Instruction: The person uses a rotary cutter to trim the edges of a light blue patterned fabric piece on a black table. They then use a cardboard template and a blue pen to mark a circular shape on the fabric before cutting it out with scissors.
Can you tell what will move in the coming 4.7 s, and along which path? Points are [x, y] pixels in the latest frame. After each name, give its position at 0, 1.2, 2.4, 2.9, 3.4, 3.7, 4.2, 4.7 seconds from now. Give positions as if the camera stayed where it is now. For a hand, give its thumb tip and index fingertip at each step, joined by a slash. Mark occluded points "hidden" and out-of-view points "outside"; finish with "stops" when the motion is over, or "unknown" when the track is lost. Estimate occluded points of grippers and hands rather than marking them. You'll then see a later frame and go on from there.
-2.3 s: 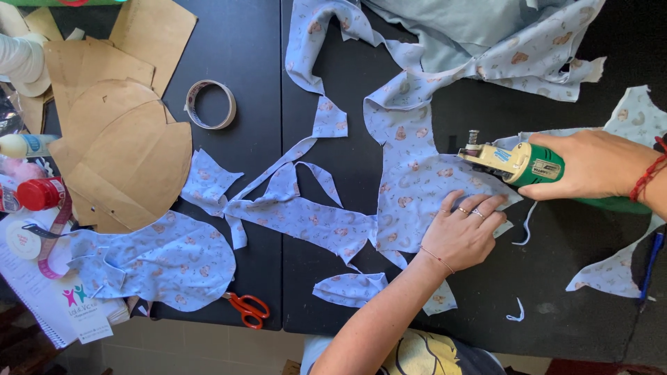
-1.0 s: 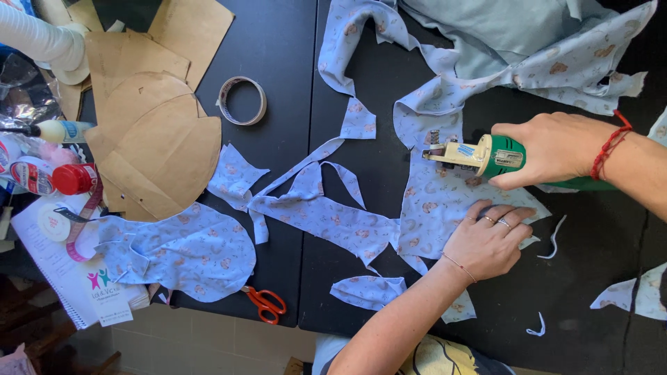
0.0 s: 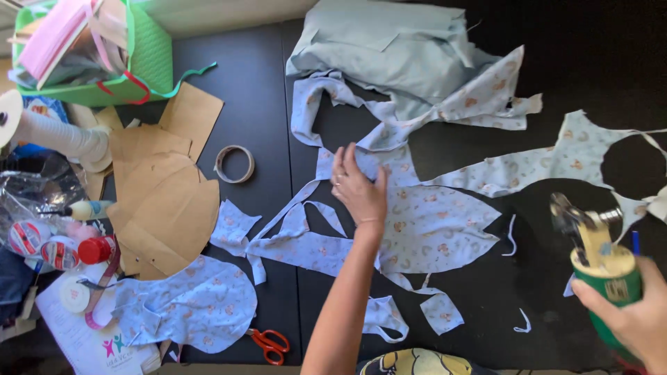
clear plastic bag with ribbon spools: [40, 217] [40, 217] [40, 217] [40, 217] [40, 217] [35, 220] [5, 263] outside
small blue and white box: hidden hidden hidden hidden hidden outside [3, 262] [34, 242]
petal-shaped blue patterned fabric piece: [436, 229] [436, 229] [208, 308] stops
left hand: [380, 168]/[360, 149] [391, 246]/[369, 229] [112, 330]/[96, 312] [114, 291]/[92, 275] [95, 290]/[84, 278] [48, 266]/[43, 252] outside outside

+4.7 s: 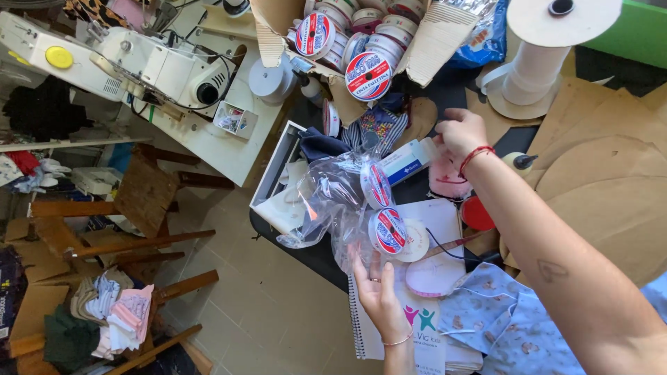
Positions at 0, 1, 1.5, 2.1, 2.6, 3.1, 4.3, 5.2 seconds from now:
oval cardboard template: [420, 118] [445, 120] [440, 117] outside outside outside outside outside
clear plastic bag with ribbon spools: [349, 206] [362, 209] [361, 213] [339, 192] stops
left hand: [387, 265]/[349, 247] [384, 266]/[347, 248] [387, 275]/[348, 253] outside outside outside outside outside
right hand: [439, 129]/[446, 111] [442, 127]/[462, 112] [443, 121]/[447, 121] outside outside outside outside outside

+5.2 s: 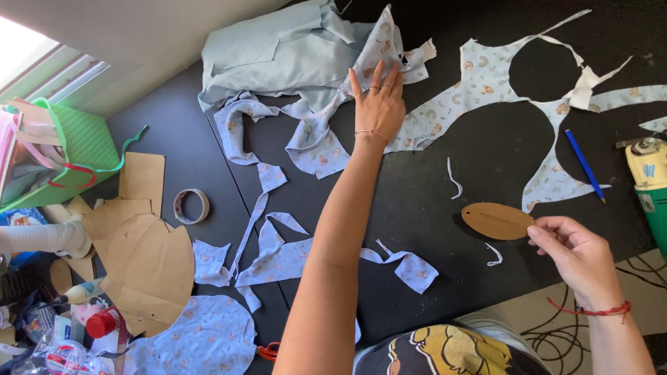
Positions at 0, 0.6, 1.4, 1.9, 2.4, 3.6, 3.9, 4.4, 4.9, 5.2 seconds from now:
oval cardboard template: [498, 221] [571, 202] [482, 194] [443, 229] [440, 222] [434, 225] [434, 225] [434, 225] [442, 225] [444, 225]
blue pen: [585, 165] [585, 165] [585, 165] [585, 165] [585, 165] [446, 209] [450, 201] [502, 238] [511, 204] [505, 216]
long twisted blue patterned fabric remnant: [349, 92] [391, 180] [400, 202] stops
pale patterned fabric strip with curved cutouts: [459, 99] [457, 105] [434, 115] stops
left hand: [399, 94]/[400, 73] [450, 232]/[455, 228] [421, 269]/[425, 262] [403, 267]/[410, 258] [456, 247]/[467, 225] [470, 251]/[470, 231] [467, 251]/[470, 231] [470, 248]/[468, 222] [436, 231]/[434, 219] [434, 236]/[427, 210]
right hand: [533, 232]/[530, 229] [599, 217]/[602, 211] [509, 204]/[513, 190] [470, 223]/[471, 217] [469, 219]/[470, 214] [434, 222]/[430, 217] [436, 212]/[433, 206] [487, 231]/[485, 226] [494, 207]/[493, 208] [488, 217]/[484, 207]

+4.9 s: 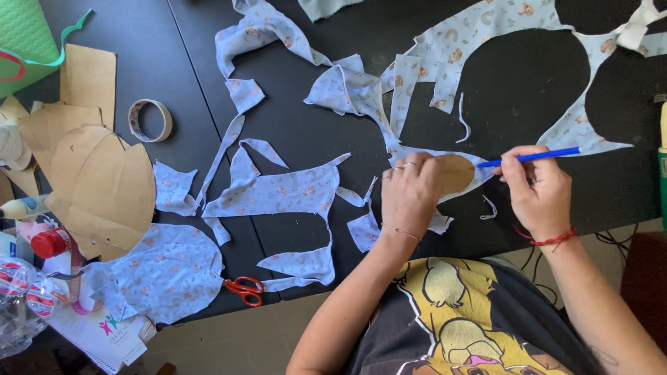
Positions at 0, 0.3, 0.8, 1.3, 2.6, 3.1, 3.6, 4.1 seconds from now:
oval cardboard template: [445, 174] [446, 175] [442, 177] [442, 177] [442, 177] [442, 177] [447, 182] [345, 179]
blue pen: [528, 157] [519, 171] [512, 180] [486, 159] [480, 206] [473, 199] [537, 159] [536, 167]
left hand: [435, 181]/[435, 167] [430, 188]/[429, 156] [428, 186]/[430, 159] [456, 197]/[465, 178] [423, 172]/[431, 180] [420, 173]/[436, 175] [431, 176]/[431, 158] [330, 187]/[318, 169]
right hand: [510, 158]/[507, 160] [502, 170]/[498, 158] [497, 180]/[495, 166] [469, 162]/[463, 158] [457, 202]/[455, 196] [454, 199]/[449, 195] [521, 164]/[537, 179] [659, 172]/outside

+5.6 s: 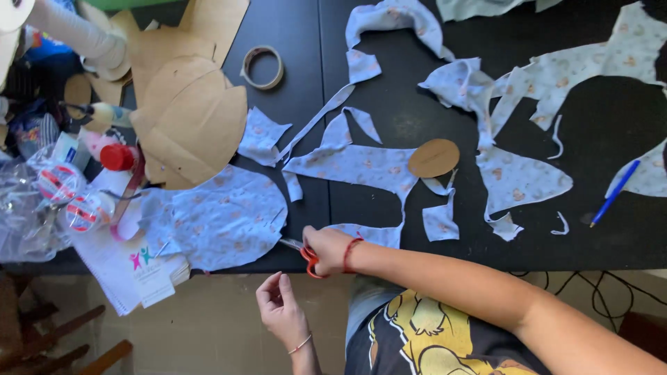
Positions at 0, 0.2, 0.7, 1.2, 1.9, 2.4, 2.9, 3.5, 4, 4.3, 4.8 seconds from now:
red-handled scissors: [304, 251] [410, 242] [555, 268] [541, 223] [546, 227] [565, 233] [571, 224] [581, 239] [609, 230] [600, 236] [568, 224]
long twisted blue patterned fabric remnant: [487, 149] [487, 149] [478, 147] [485, 157] [488, 158] [489, 159] [488, 153] [487, 155] [513, 153] [508, 154] [490, 148]
left hand: [282, 277]/[279, 275] [333, 242]/[331, 239] [527, 198]/[525, 195] [538, 187]/[542, 188] [538, 185]/[544, 184] [524, 187]/[558, 188] [536, 184]/[558, 185] [529, 198]/[523, 193] [538, 180]/[551, 183] [540, 170]/[545, 170] [524, 165]/[502, 150]
right hand: [321, 264]/[312, 244] [420, 266]/[408, 245] [558, 278]/[519, 278] [542, 224]/[505, 228] [541, 230]/[516, 230] [566, 241]/[523, 243] [563, 236]/[536, 237] [581, 269]/[560, 255] [607, 258]/[580, 247] [598, 259]/[571, 256] [570, 246]/[539, 242]

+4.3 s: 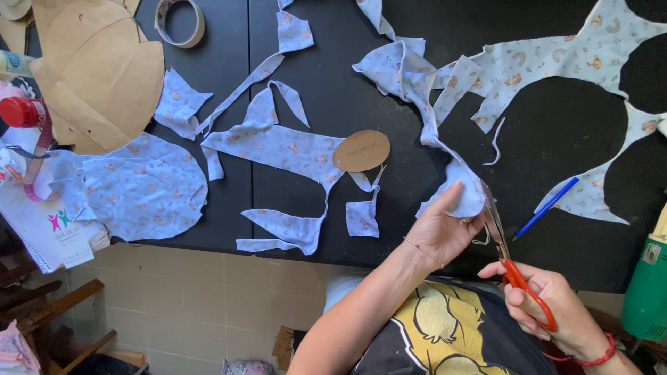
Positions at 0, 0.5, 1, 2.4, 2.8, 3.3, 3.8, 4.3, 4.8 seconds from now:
red-handled scissors: [508, 262] [476, 248] [462, 244] [458, 237] [453, 229] [454, 230] [451, 235] [435, 227] [437, 226]
long twisted blue patterned fabric remnant: [446, 156] [419, 150] [409, 150] [412, 153] [413, 153] [412, 153] [403, 159] [401, 162] [399, 163]
left hand: [461, 185]/[469, 184] [432, 183]/[422, 158] [426, 189]/[412, 160] [421, 197]/[407, 168] [424, 205]/[407, 170] [419, 208]/[406, 174] [397, 186]/[391, 178] [410, 194]/[395, 191] [396, 189]/[391, 185]
right hand: [500, 287]/[481, 275] [470, 272]/[451, 258] [455, 273]/[438, 249] [453, 267]/[433, 242] [448, 258]/[430, 233] [454, 261]/[432, 239] [444, 264]/[432, 245] [432, 254]/[415, 231] [438, 260]/[420, 235]

